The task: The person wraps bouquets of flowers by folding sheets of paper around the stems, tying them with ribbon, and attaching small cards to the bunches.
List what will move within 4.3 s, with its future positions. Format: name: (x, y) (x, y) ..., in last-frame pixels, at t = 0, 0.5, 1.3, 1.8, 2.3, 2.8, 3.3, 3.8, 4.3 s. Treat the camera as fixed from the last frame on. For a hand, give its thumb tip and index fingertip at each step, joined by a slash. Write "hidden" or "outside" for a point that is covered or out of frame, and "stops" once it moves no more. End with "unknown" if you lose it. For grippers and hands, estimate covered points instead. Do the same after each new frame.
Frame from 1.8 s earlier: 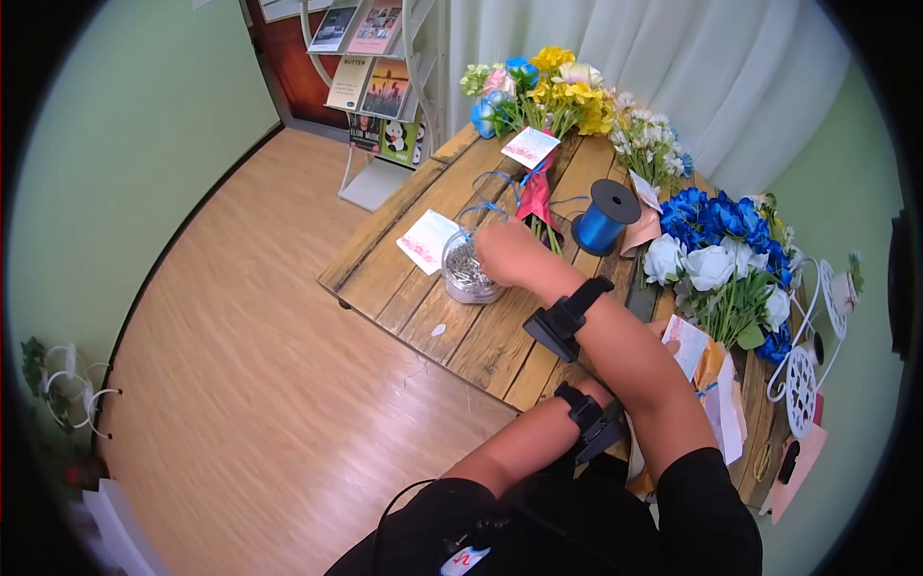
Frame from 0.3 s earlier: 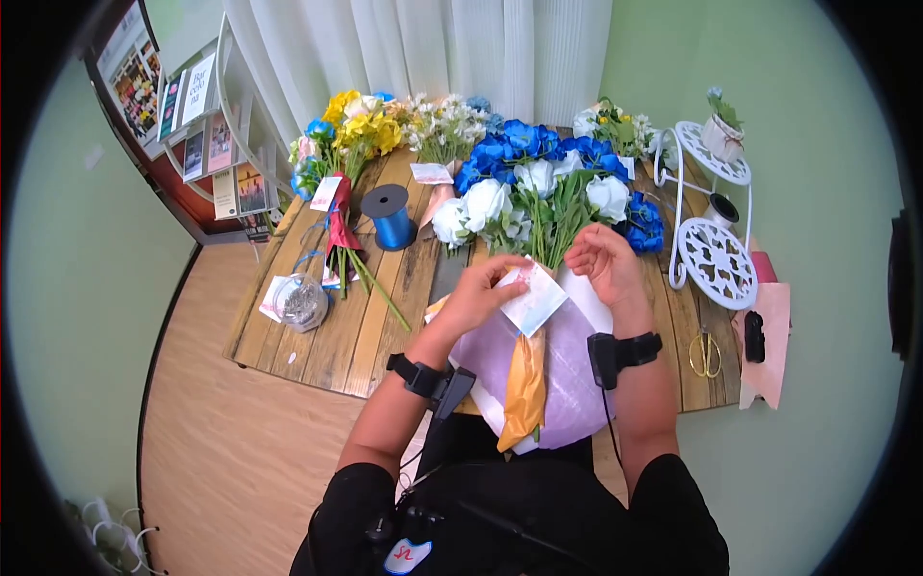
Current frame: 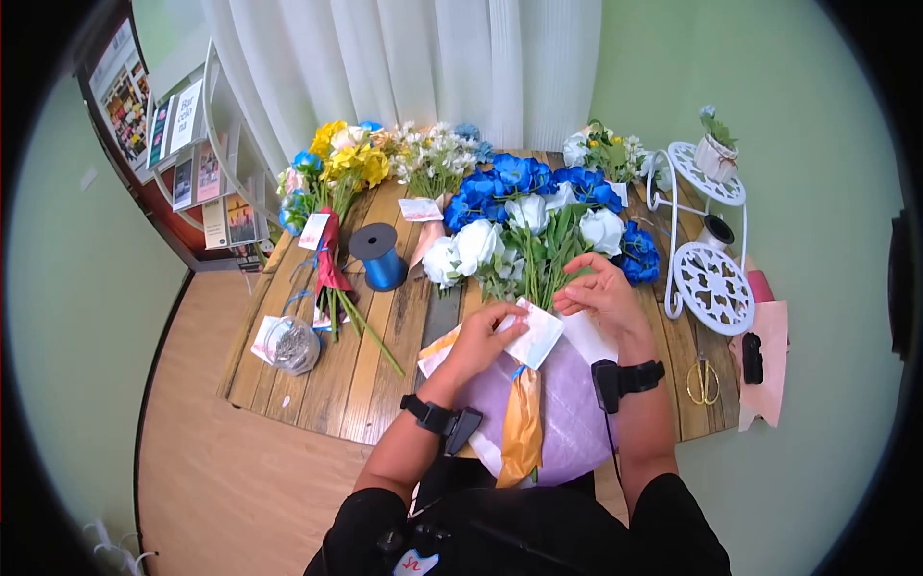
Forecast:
right hand: (569, 286)/(566, 280) (543, 284)/(538, 281) (543, 292)/(545, 293) (537, 294)/(541, 297) (534, 296)/(538, 297) stops

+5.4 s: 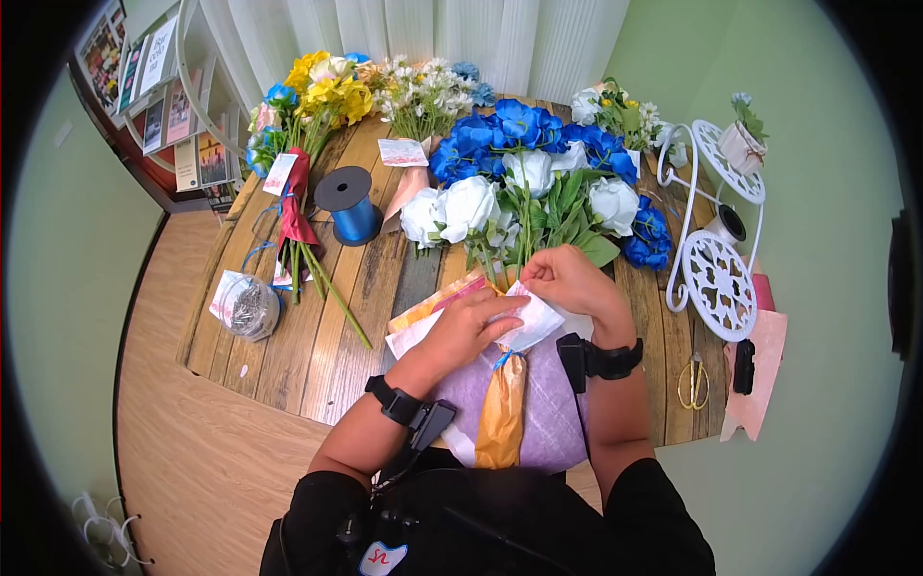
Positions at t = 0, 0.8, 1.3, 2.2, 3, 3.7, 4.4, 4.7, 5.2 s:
left hand: (516, 327)/(523, 301) (509, 319)/(495, 270) (505, 310)/(506, 286) (494, 299)/(493, 292) (492, 293)/(489, 291) stops
right hand: (527, 282)/(529, 280) (550, 280)/(558, 278) (541, 285)/(546, 278) (509, 278)/(510, 278) (516, 274)/(517, 272) (512, 278)/(514, 276) (509, 290)/(510, 286) (510, 295)/(510, 289) (511, 296)/(517, 293)

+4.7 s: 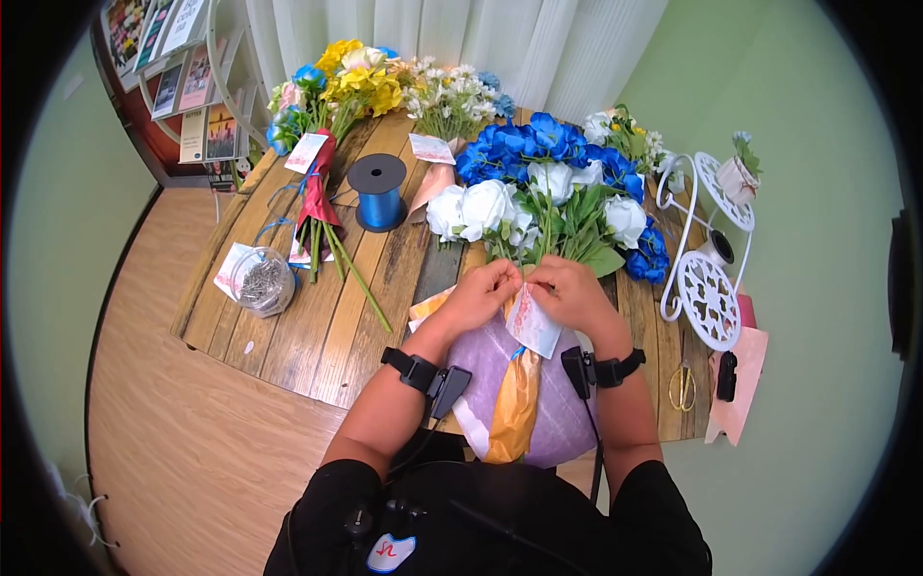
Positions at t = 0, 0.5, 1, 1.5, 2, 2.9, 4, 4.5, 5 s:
blue and white bouquet in orange wrap: (548, 236) (548, 236) (553, 245) (559, 235) (607, 135) (543, 126) (552, 128) stops
small white and pink card: (534, 321) (531, 321) (535, 321) (556, 312) (610, 207) (540, 150) stops
stack of wrapping paper with purple top sheet: (524, 382) (524, 382) (524, 382) (516, 368) (514, 359) (516, 357) (518, 364) stops
left hand: (519, 282)/(514, 286) (520, 282)/(515, 286) (507, 262)/(502, 270) (497, 267)/(491, 276) (509, 292)/(499, 294) (513, 302)/(503, 297) (497, 302)/(494, 284) stops
right hand: (536, 289)/(535, 283) (539, 288)/(544, 286) (512, 383)/(538, 378) (524, 369)/(526, 355) (574, 261)/(580, 248) (519, 180)/(520, 181) (556, 336)/(569, 295) (547, 298)/(552, 270) (538, 293)/(532, 283)

